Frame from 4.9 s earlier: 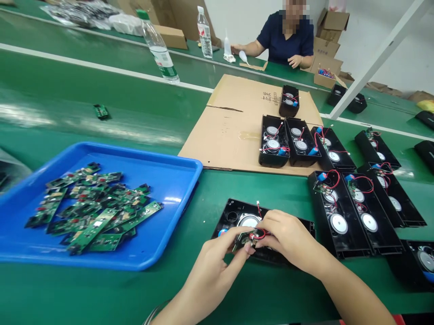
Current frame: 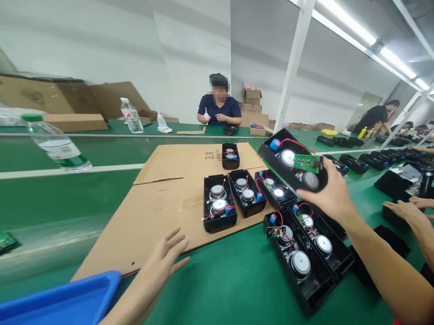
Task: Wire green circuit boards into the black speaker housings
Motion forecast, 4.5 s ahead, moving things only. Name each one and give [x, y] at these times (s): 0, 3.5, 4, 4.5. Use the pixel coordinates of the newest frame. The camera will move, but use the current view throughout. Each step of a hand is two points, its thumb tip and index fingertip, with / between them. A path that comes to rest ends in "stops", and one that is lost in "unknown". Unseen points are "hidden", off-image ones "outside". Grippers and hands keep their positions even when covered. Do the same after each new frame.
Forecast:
black speaker housing: [293, 164] [299, 174] stops

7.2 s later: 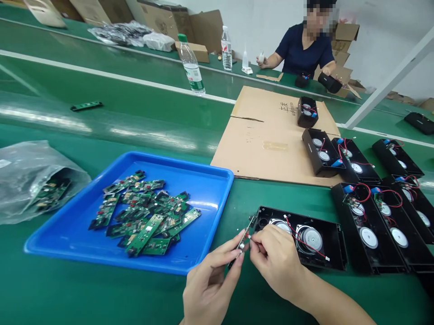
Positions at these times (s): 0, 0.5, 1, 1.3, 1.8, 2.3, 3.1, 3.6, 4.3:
green circuit board: [243, 238] [246, 240] [238, 259] [242, 269] [262, 291] [290, 283] [287, 254] [280, 253] [287, 243]
left hand: [237, 260]/[244, 257] [242, 264]/[242, 266] [251, 253]/[255, 242] [243, 275]/[252, 241] [265, 302]/[275, 286] [288, 281]/[294, 267] [287, 260]/[295, 260] [281, 257]/[289, 258] [289, 246]/[288, 253]
right hand: [256, 237]/[255, 256] [259, 240]/[254, 260] [300, 259]/[291, 249] [329, 254]/[331, 271] [304, 238]/[295, 239] [302, 245]/[299, 256] [300, 250]/[292, 253] [288, 253]/[285, 237] [306, 242]/[301, 249]

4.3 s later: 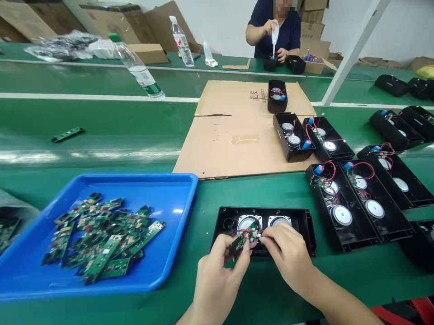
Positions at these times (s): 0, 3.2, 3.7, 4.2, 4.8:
black speaker housing: [293, 136] [269, 220] [268, 226] [266, 234] [266, 234]
green circuit board: hidden hidden hidden [67, 210] [170, 265]
left hand: [246, 244]/[243, 251] [246, 208]/[257, 193] [83, 203]/[81, 196] [42, 217]/[68, 210] [173, 258]/[179, 260]
right hand: [264, 236]/[260, 244] [319, 157]/[315, 135] unknown

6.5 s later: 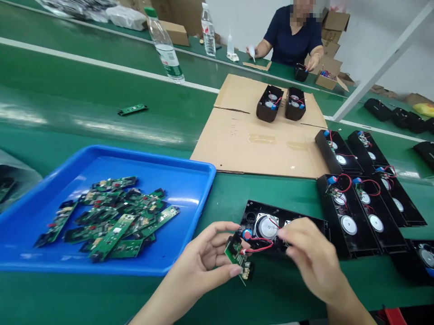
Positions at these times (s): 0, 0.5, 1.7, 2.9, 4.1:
green circuit board: [239, 256] [263, 259] [283, 244] [277, 231] [280, 234]
left hand: [244, 266]/[238, 236] [268, 267]/[263, 250] [279, 245]/[288, 237] [278, 238]/[277, 224] [274, 237]/[282, 229]
right hand: [287, 246]/[273, 241] [273, 224]/[268, 223] [285, 242]/[283, 252] [314, 241]/[298, 252] [294, 235]/[289, 240]

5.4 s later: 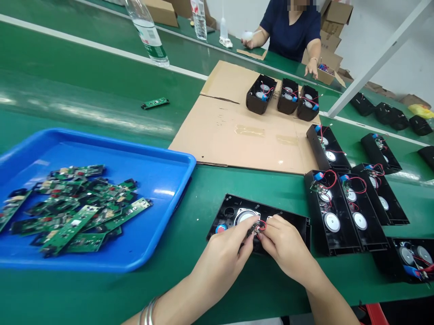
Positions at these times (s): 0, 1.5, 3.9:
black speaker housing: [260, 227] [279, 228] hidden
black speaker housing: [288, 96] [288, 96] [276, 102]
green circuit board: [252, 231] [298, 202] hidden
green circuit board: [155, 104] [155, 104] [180, 101]
left hand: [248, 233]/[260, 219] [221, 120]/[223, 125] [187, 110]/[192, 110]
right hand: [259, 231]/[258, 243] [306, 279]/[308, 205] [274, 123]/[276, 117]

